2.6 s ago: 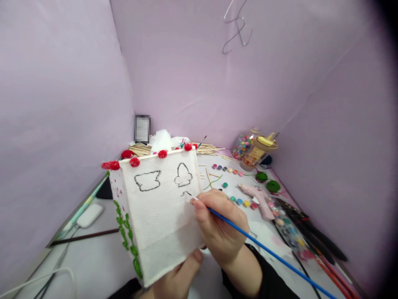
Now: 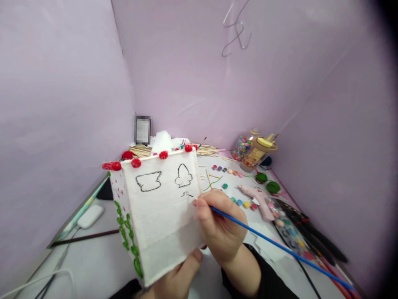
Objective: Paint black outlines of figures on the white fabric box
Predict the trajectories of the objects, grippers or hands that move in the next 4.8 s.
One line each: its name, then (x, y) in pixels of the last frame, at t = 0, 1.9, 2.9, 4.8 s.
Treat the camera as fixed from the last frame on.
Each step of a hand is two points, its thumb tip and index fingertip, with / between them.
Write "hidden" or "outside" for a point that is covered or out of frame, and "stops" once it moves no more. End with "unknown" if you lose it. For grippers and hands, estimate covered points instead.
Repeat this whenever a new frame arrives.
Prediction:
white fabric box with red and green decorations: (160, 216) (150, 204) (152, 208) hidden
thin blue paintbrush: (264, 238) (245, 197) (235, 194) (269, 228)
left hand: (193, 246)/(196, 224) (187, 251)/(194, 245) (189, 252)/(196, 245) unknown
right hand: (200, 200)/(196, 209) (232, 195)/(229, 196) (226, 194)/(222, 196) (212, 203)/(210, 200)

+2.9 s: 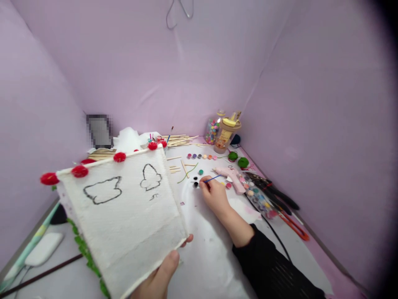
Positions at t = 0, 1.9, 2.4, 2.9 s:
white fabric box with red and green decorations: (123, 219) hidden hidden (137, 224)
thin blue paintbrush: (210, 179) (220, 217) (223, 216) (218, 220)
right hand: (202, 182)/(199, 184) (169, 203)/(159, 204) (168, 202)/(166, 208) (164, 200)/(161, 209)

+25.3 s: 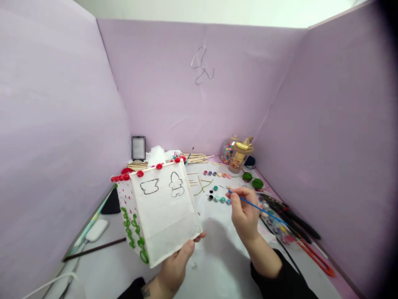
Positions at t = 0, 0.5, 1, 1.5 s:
thin blue paintbrush: (252, 204) (244, 197) (241, 196) (237, 196)

